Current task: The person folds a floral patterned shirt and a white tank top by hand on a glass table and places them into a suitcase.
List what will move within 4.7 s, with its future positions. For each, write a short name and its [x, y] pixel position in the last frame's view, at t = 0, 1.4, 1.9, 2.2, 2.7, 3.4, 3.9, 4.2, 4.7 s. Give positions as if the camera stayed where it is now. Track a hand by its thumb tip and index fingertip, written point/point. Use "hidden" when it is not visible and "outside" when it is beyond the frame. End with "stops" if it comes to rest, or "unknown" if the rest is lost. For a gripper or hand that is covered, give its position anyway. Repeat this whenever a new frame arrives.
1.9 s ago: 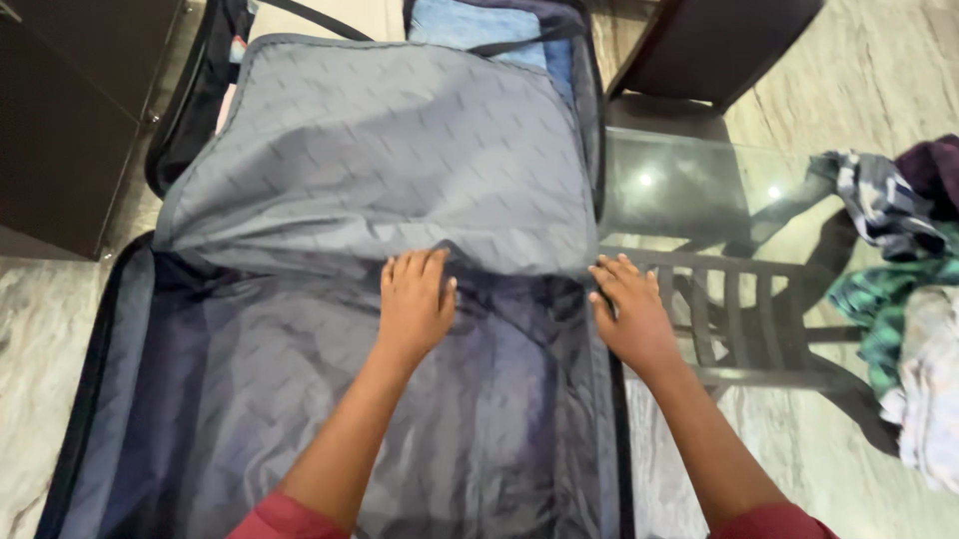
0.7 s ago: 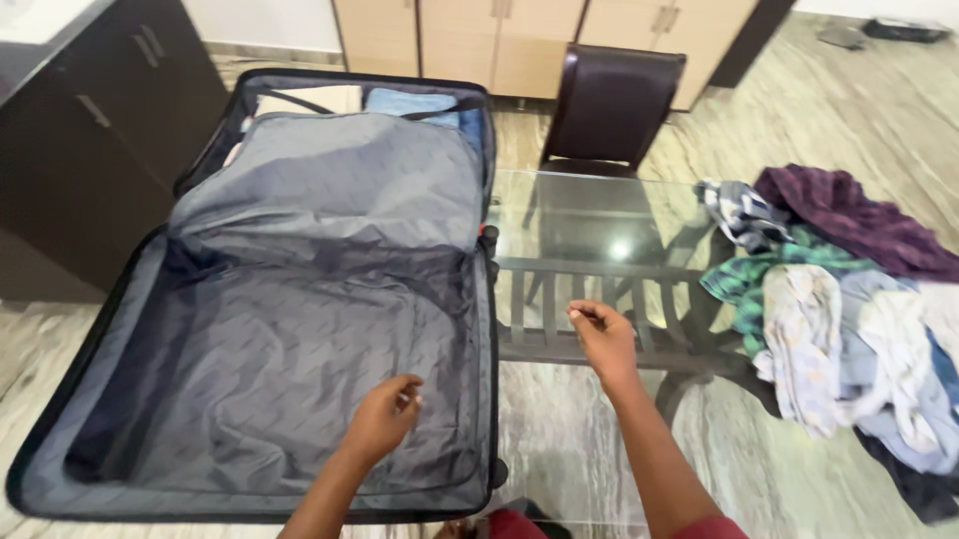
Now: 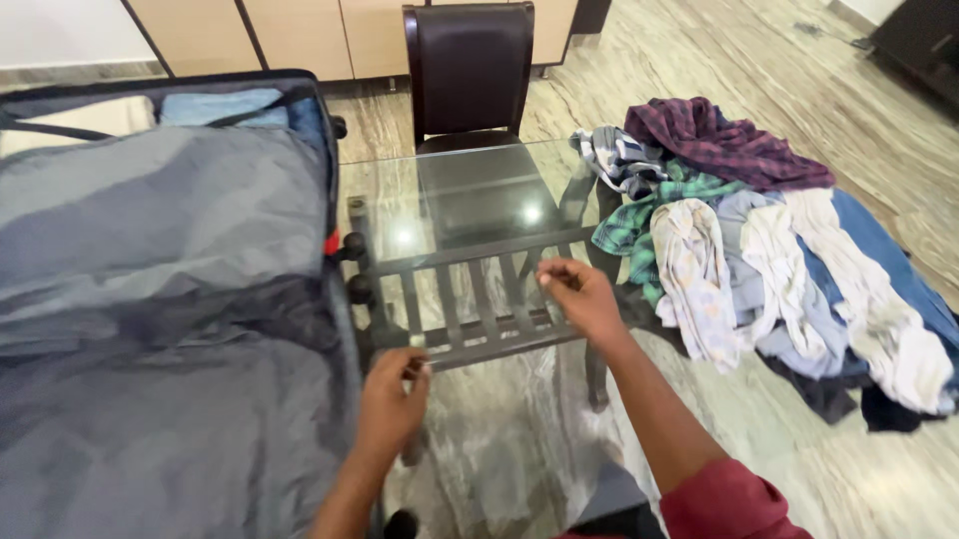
floral patterned shirt: [694, 279] [700, 265] [637, 288] [533, 381] [519, 388] [534, 399] [530, 383] [535, 380] [592, 397]
left hand: [427, 365]/[424, 352] [547, 397]/[546, 387] [534, 402]/[531, 379] [500, 422]/[496, 398] [500, 402]/[496, 390] [550, 433]/[551, 424] [535, 413]/[532, 401] [484, 390]/[480, 376] [525, 443]/[523, 440]
right hand: [543, 278]/[541, 270] [688, 301]/[719, 282] [592, 322]/[601, 299] [531, 472]/[522, 451] [643, 362]/[637, 353] [613, 405]/[627, 371] [618, 394]/[634, 363] [668, 359]/[675, 350] [721, 354]/[727, 332]

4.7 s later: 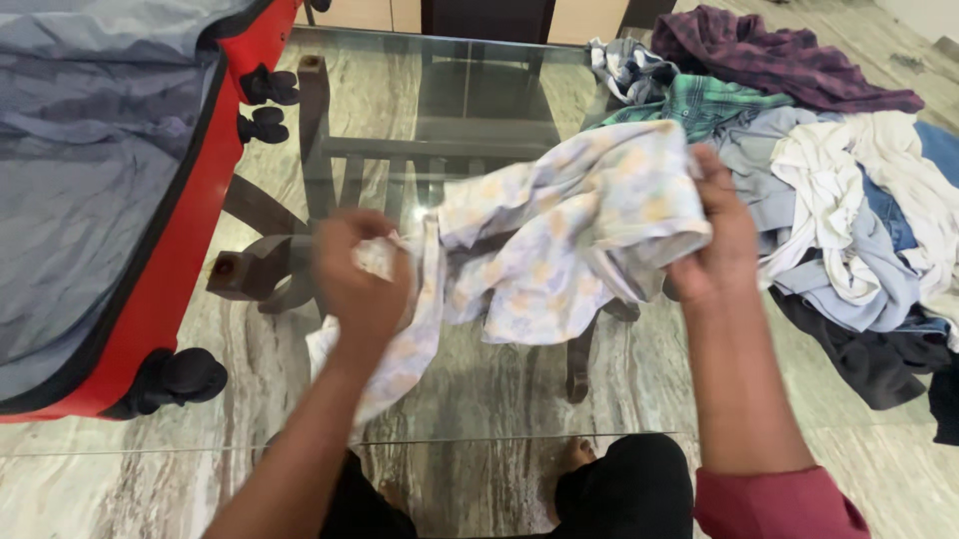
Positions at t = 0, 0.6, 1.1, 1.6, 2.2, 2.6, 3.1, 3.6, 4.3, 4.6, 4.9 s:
floral patterned shirt: [517, 247] [431, 253] [416, 246] [478, 364] [505, 173] [565, 158] [514, 158] [444, 196] [442, 203] [456, 199] [480, 263]
left hand: [399, 248]/[390, 230] [423, 228]/[464, 216] [474, 297]/[456, 219] [419, 394]/[514, 329] [301, 107]/[302, 83] outside outside [333, 91]/[322, 36] [408, 327]/[376, 317] [278, 270]/[293, 264] [269, 291]/[273, 269]
right hand: [685, 179]/[696, 149] [507, 340]/[517, 269] [530, 344]/[508, 324] [534, 307]/[521, 254] outside [923, 5]/[918, 1] outside [562, 36]/[562, 10] [513, 318]/[549, 326] [639, 248]/[622, 244] [661, 269]/[653, 273]

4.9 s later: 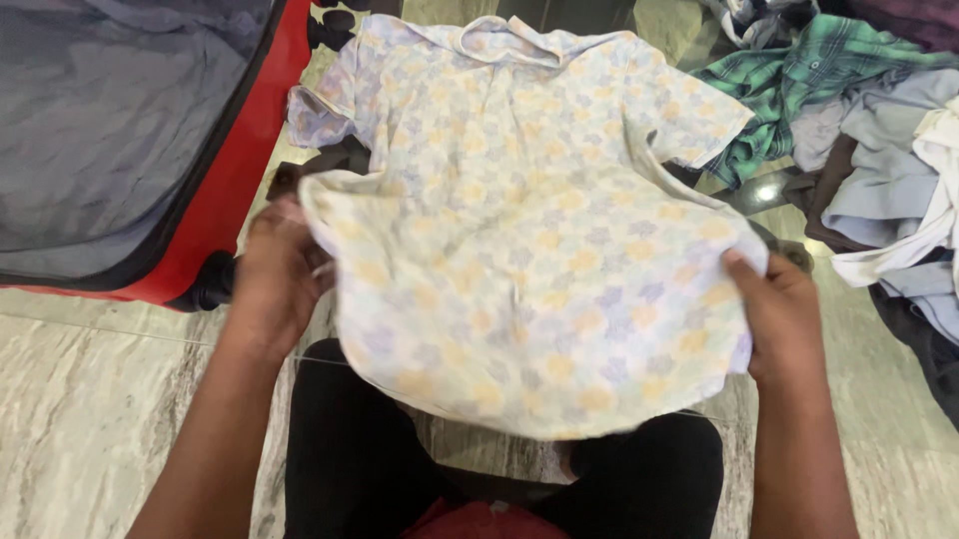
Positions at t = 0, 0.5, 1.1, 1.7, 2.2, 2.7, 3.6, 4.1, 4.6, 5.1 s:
floral patterned shirt: [527, 225] [530, 231] [521, 223] [520, 226] [503, 225] [505, 178] [515, 150] [517, 181] [520, 188] [532, 199]
left hand: [307, 222]/[315, 199] [342, 267]/[348, 240] [287, 255]/[304, 213] [322, 300]/[335, 271] [431, 182]/[433, 154] [455, 91]/[456, 57] [428, 158]/[397, 121] [360, 230]/[341, 197] [333, 246]/[329, 214] [330, 308]/[347, 289]
right hand: [728, 260]/[717, 262] [735, 298]/[739, 305] [773, 286]/[770, 268] [736, 360]/[735, 321] [584, 183]/[588, 152] [570, 101]/[585, 74] [571, 175]/[580, 140] [693, 214]/[713, 202] [721, 266]/[738, 261] [747, 305]/[765, 282]

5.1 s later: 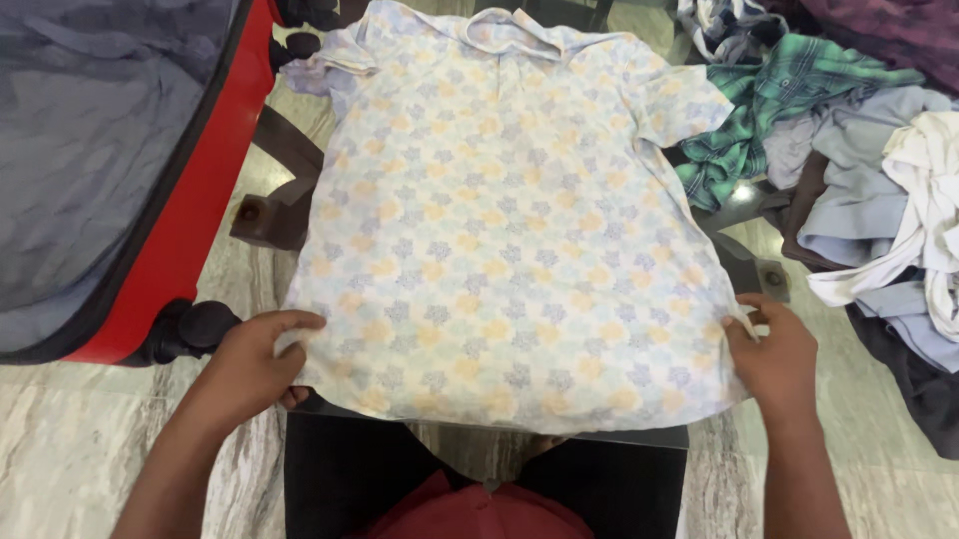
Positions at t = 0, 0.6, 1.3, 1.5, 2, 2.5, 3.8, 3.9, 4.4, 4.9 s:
left hand: [305, 347]/[323, 325] [443, 429]/[445, 423] [464, 381]/[491, 332] [481, 383]/[499, 368] [515, 416]/[512, 400] [525, 473]/[516, 452] [326, 390]/[320, 381] [364, 368]/[361, 359] [413, 296]/[387, 239] [459, 161]/[462, 126]
right hand: [728, 322]/[745, 298] [593, 416]/[584, 394] [576, 388]/[582, 338] [584, 379]/[584, 350] [601, 392]/[588, 380] [593, 442]/[582, 429] [611, 340]/[621, 290] [585, 328]/[597, 278] [641, 274]/[663, 235] [546, 165]/[552, 139]

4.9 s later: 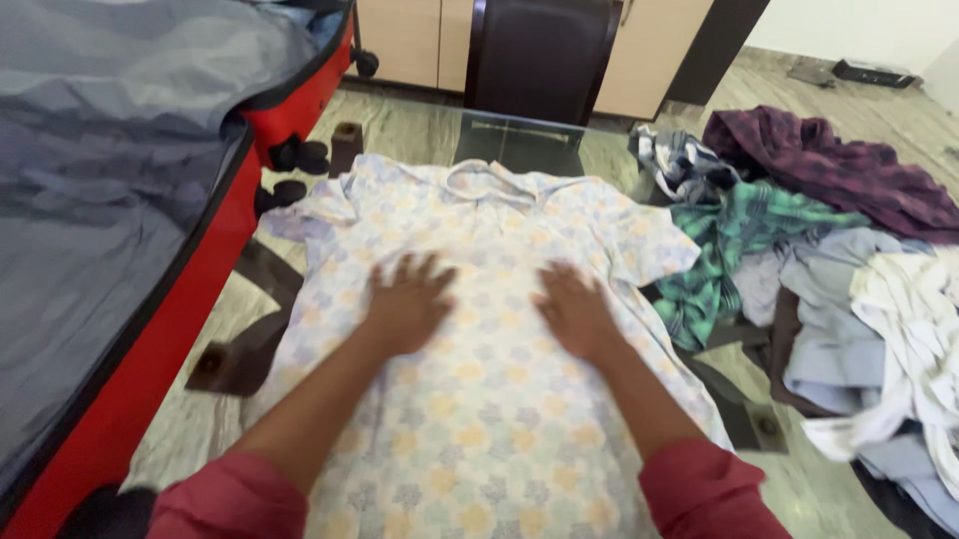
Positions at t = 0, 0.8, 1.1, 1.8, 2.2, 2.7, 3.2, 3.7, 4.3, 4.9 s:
floral patterned shirt: [487, 344] [484, 325] [494, 330] [492, 334] [493, 330] [505, 343] [505, 343] [495, 350] [453, 336] [470, 345]
left hand: [451, 303]/[453, 268] [427, 208]/[413, 174] [419, 196]/[411, 172] [417, 196]/[408, 169] [418, 195]/[409, 171] [421, 194]/[412, 168] [491, 232]/[494, 212] [569, 272]/[566, 247] [661, 210]/[648, 211] [502, 165]/[511, 161]
right hand: [538, 302]/[542, 275] [567, 216]/[563, 196] [601, 216]/[607, 202] [529, 203]/[542, 208] [511, 195]/[514, 181] [632, 212]/[628, 199] [659, 440]/[666, 390] [771, 504]/[792, 488] [739, 499]/[762, 489] [689, 511]/[691, 473]

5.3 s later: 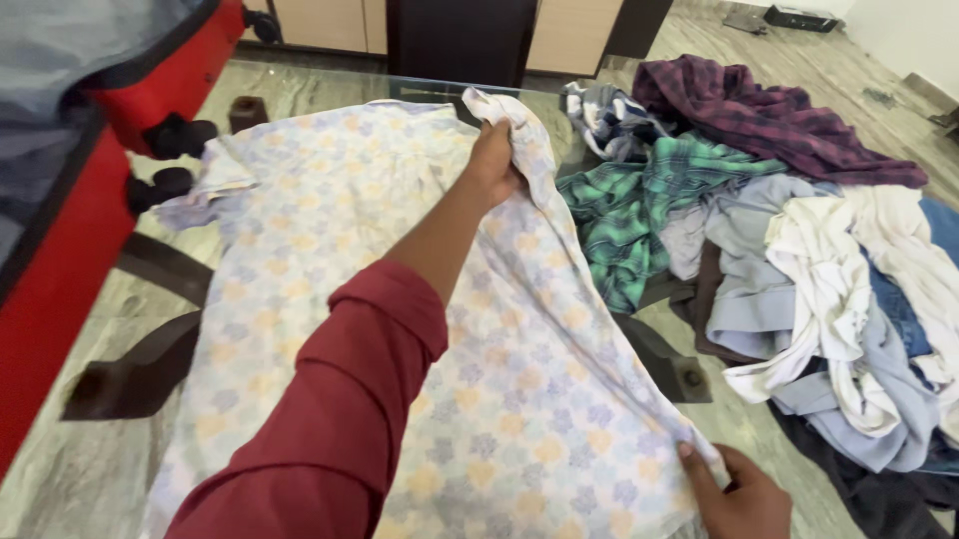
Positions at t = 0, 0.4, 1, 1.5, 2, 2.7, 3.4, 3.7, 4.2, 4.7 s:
floral patterned shirt: [435, 329] [407, 304] [390, 316] [390, 322] stops
left hand: [507, 118]/[517, 107] [543, 156]/[555, 148] [449, 107]/[478, 103] [373, 175]/[340, 126] [433, 162]/[434, 159] [505, 227]/[490, 206] [515, 271]/[512, 265] [505, 281]/[518, 243] [508, 286]/[518, 245] [530, 296]/[526, 264]
right hand: [685, 452]/[703, 452] [676, 477]/[682, 467] [509, 513]/[521, 518] [527, 533]/[530, 528] [526, 497]/[531, 497] outside/[521, 491] [531, 469]/[530, 443] [463, 394]/[468, 339] outside/[480, 511] [469, 430]/[490, 367]

